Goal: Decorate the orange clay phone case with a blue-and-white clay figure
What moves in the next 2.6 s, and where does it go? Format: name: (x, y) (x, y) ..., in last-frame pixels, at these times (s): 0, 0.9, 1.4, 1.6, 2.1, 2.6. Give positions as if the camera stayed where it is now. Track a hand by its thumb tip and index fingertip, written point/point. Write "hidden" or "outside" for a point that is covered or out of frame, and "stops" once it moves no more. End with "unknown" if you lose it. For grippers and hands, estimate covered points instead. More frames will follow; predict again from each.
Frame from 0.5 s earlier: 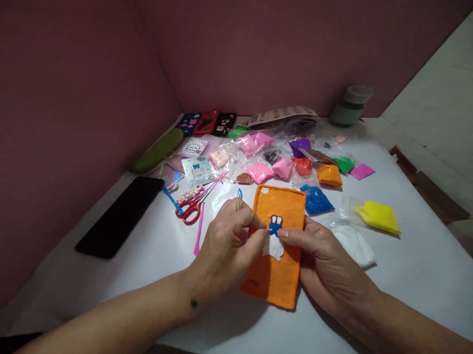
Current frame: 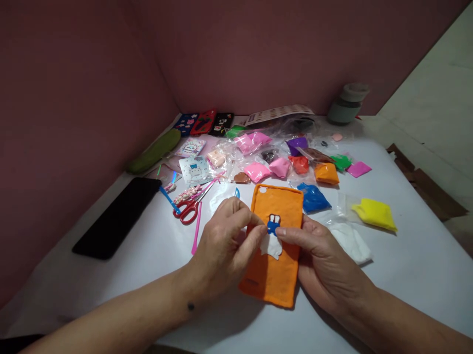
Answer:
right hand: (274, 228)/(274, 191) (273, 231)/(275, 200) (275, 229)/(280, 216) (274, 229)/(282, 219) (274, 230)/(270, 197) (275, 233)/(271, 194)

